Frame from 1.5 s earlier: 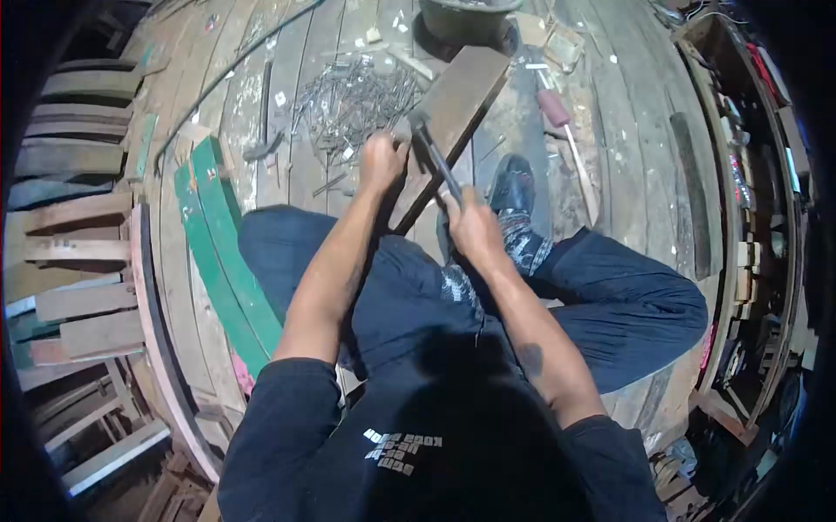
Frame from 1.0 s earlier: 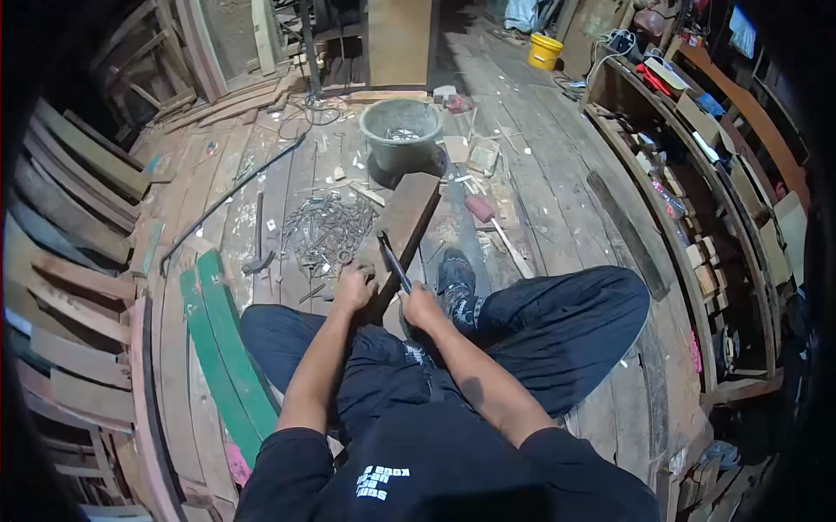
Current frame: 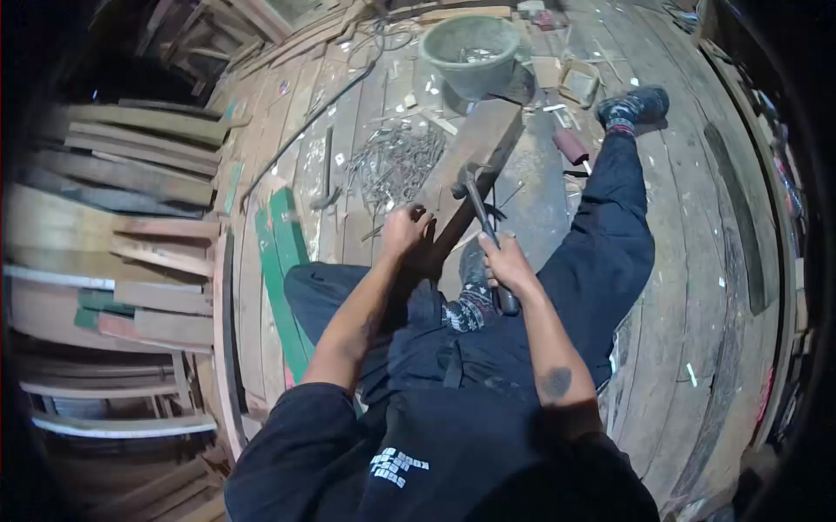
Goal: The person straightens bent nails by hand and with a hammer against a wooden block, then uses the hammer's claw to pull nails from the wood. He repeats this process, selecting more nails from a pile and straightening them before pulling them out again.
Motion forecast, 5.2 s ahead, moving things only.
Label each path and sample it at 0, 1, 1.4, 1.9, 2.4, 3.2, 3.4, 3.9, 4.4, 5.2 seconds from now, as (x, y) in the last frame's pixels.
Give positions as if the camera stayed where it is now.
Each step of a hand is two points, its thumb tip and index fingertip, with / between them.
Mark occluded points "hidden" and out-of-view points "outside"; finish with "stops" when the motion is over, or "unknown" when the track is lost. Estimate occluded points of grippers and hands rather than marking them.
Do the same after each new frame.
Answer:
claw hammer with black grip: (483, 219) (527, 233) (517, 229) (505, 225) (506, 224) (512, 235) (502, 230) (413, 247) stops
rusty nail: hidden hidden hidden hidden hidden (382, 177) (380, 169) (403, 213) (442, 117) hidden
left hand: (431, 215)/(421, 209) (406, 51)/(398, 56) (365, 200)/(362, 201) (386, 200)/(394, 183) (386, 197)/(384, 191) (372, 181)/(376, 178) (369, 174)/(377, 175) (405, 209)/(406, 223) (408, 204)/(407, 204) (407, 213)/(404, 216)
right hand: (482, 234)/(485, 248) (520, 248)/(519, 263) (515, 247)/(516, 260) (506, 242)/(507, 253) (506, 242)/(508, 253) (513, 251)/(527, 248) (510, 244)/(522, 236) (401, 215)/(407, 207) (436, 115)/(446, 122) (413, 156)/(409, 149)

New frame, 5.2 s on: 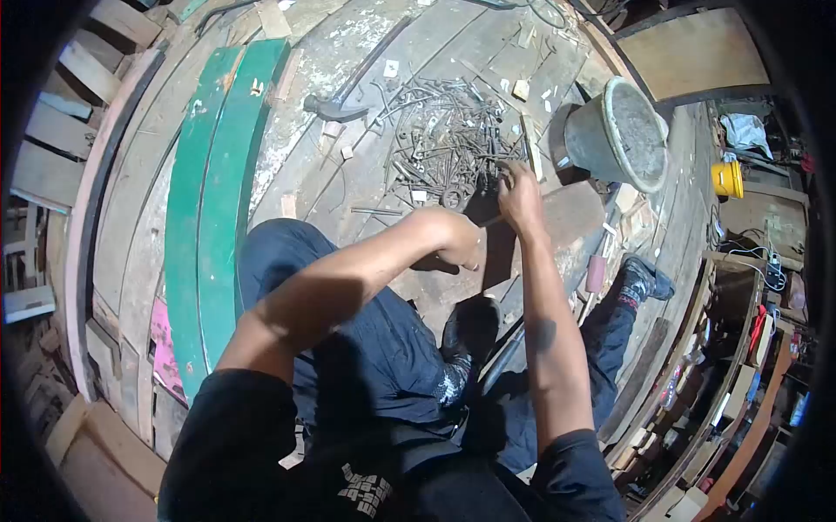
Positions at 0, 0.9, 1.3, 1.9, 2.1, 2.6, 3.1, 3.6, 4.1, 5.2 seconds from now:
rusty nail: (491, 222) (476, 167) (501, 176) (482, 212) (478, 218) (450, 252) (659, 151) hidden hidden hidden
rusty nail: hidden (510, 156) (513, 163) (490, 196) (484, 206) (455, 248) (661, 155) hidden hidden hidden
left hand: (477, 272)/(455, 251) (474, 186)/(472, 176) (499, 175)/(500, 164) (494, 179)/(503, 165) (493, 180)/(498, 170) (476, 215)/(482, 206) (469, 205)/(469, 186) (456, 185)/(456, 171) (453, 182)/(453, 169) (484, 237)/(479, 226)
right hand: (503, 177)/(503, 162) (505, 171)/(505, 165) (508, 187)/(502, 175) (504, 201)/(484, 190) (497, 209)/(480, 196) (468, 227)/(454, 223) (666, 159)/(653, 153) (507, 187)/(509, 179) (484, 193)/(484, 180) (515, 250)/(515, 237)

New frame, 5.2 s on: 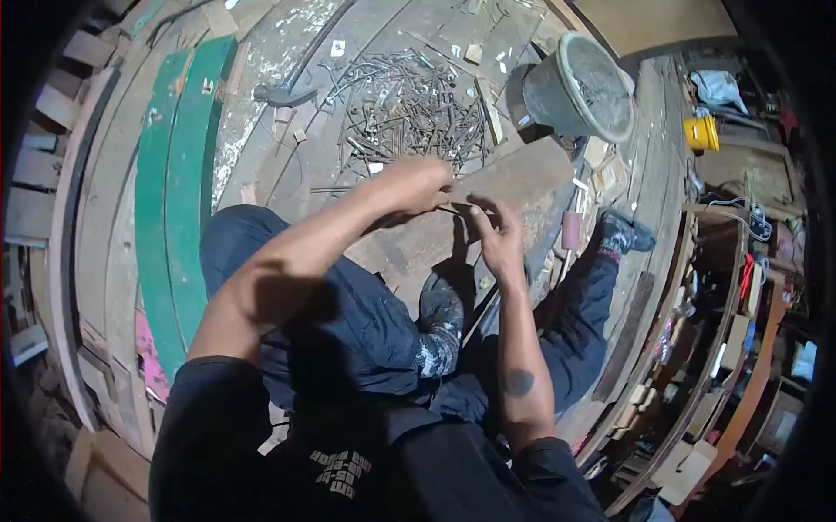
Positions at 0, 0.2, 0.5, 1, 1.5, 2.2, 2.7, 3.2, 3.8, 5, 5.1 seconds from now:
claw hammer with black grip: (483, 308) (483, 308) (518, 316) (548, 349) (565, 347) (519, 329) (521, 332) (532, 341) (523, 329) (579, 358) (552, 337)
long bent rusty nail: (457, 204) (469, 222) (471, 224) (460, 233) (458, 226) stops
left hand: (443, 200)/(437, 189) (455, 220)/(449, 208) (452, 232)/(445, 223) (438, 245)/(435, 236) (435, 236)/(431, 225) stops
right hand: (477, 209)/(477, 197) (521, 261)/(528, 251) (492, 305)/(505, 300) (516, 315)/(507, 314) (502, 342)/(520, 317) (480, 338)/(489, 318) (483, 335)/(493, 315) (489, 340)/(501, 319) (481, 336)/(493, 316) (513, 351)/(528, 329) (499, 341)/(513, 318)

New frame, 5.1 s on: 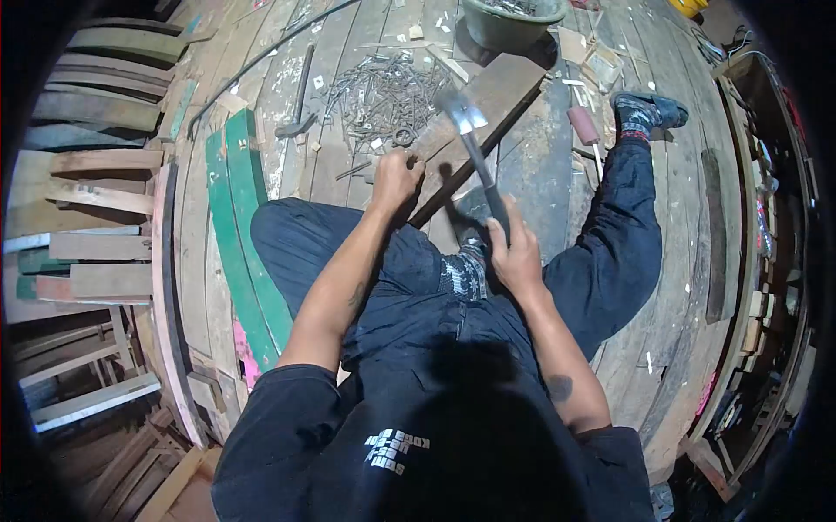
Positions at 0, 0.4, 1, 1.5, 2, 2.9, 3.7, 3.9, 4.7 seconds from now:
claw hammer with black grip: (478, 159) (495, 147) (487, 173) (487, 180) (483, 175) (506, 173) (502, 175) stops
left hand: (421, 162)/(415, 159) (421, 163)/(413, 160) (418, 162)/(410, 157) (539, 423)/(558, 406) (510, 242)/(521, 231) (471, 5)/(447, 5) (378, 162)/(372, 138) (390, 167)/(389, 140) (363, 151)/(364, 142)
right hand: (493, 219)/(501, 195) (504, 212)/(511, 187) (495, 216)/(501, 203) (494, 215)/(499, 203) (492, 216)/(499, 200) (504, 206)/(495, 215) (500, 207)/(490, 212) stops

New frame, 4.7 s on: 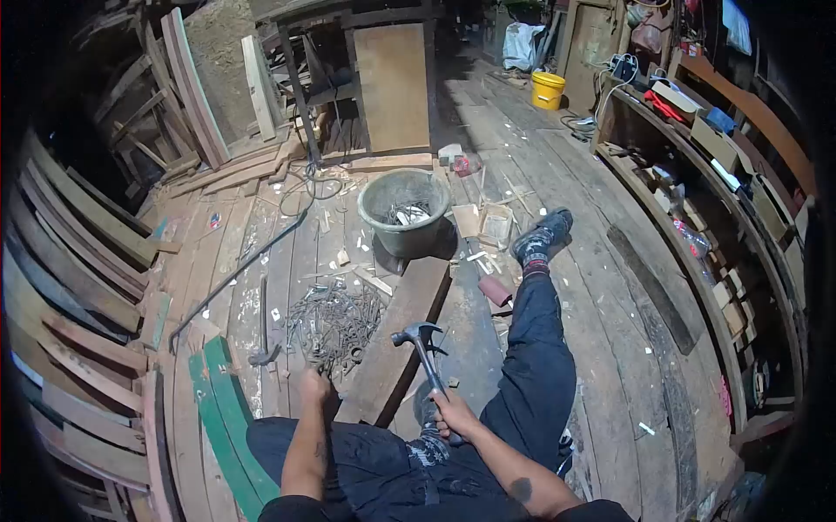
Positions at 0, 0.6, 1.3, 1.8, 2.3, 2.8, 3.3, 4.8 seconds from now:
rusty nail: (317, 367) (312, 361) (376, 355) (376, 360) (384, 364) (356, 264) hidden hidden
left hand: (324, 374)/(323, 365) (325, 359)/(324, 362) (380, 356)/(374, 354) (378, 365)/(374, 360) (379, 375)/(371, 369) (367, 260)/(360, 262) (342, 315)/(338, 312) (325, 399)/(321, 397)

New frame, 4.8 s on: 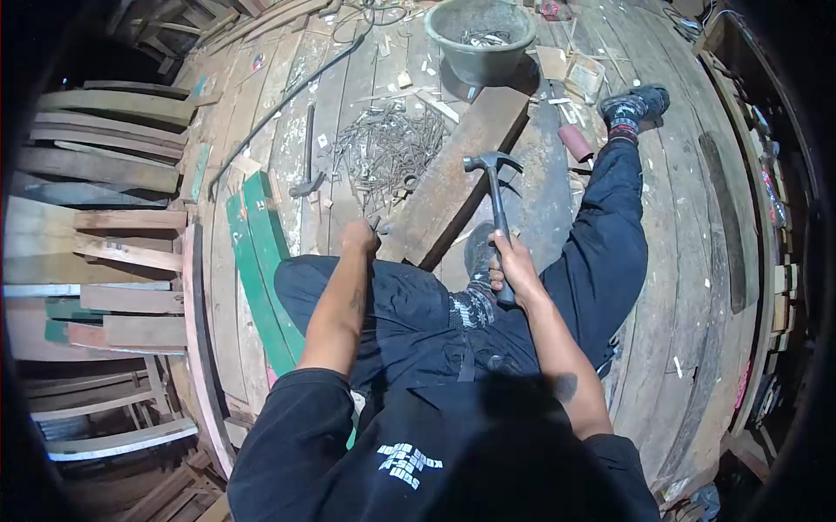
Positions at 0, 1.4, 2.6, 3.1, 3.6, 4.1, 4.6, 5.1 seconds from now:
rusty nail: (376, 224) (406, 17) hidden hidden hidden hidden hidden hidden
rusty nail: hidden hidden (348, 182) (355, 188) (355, 193) (375, 169) (364, 39) hidden
left hand: (369, 233)/(365, 231) (398, 26)/(386, 26) (358, 194)/(346, 195) (354, 200)/(348, 199) (357, 205)/(352, 208) (380, 169)/(378, 174) (380, 44)/(370, 48) (383, 169)/(377, 169)

